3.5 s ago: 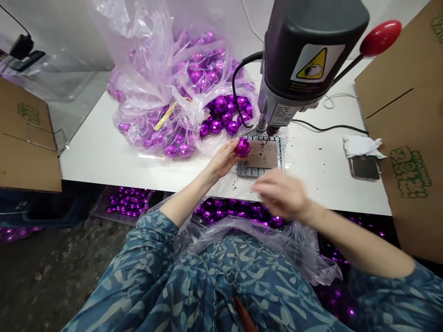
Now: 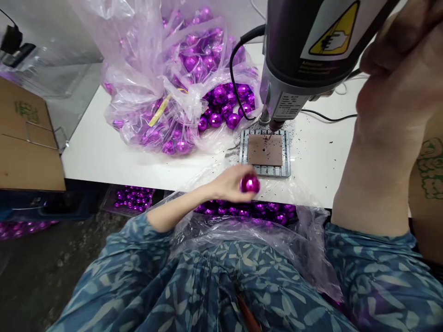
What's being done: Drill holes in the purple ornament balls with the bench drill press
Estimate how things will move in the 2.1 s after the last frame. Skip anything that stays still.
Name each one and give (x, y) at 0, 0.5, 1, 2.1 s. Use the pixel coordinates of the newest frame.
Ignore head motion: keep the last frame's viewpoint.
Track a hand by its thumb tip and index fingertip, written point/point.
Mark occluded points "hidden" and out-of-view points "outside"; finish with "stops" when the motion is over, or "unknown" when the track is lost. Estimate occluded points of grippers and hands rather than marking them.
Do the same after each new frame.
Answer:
shiny purple ornament ball: hidden (233, 115) (250, 142) (267, 146)
drill press lever with red knob: hidden hidden (367, 67) (356, 99)
left hand: (256, 194)/(253, 183) (239, 126)/(240, 115) (252, 139)/(248, 133) (270, 154)/(267, 137)

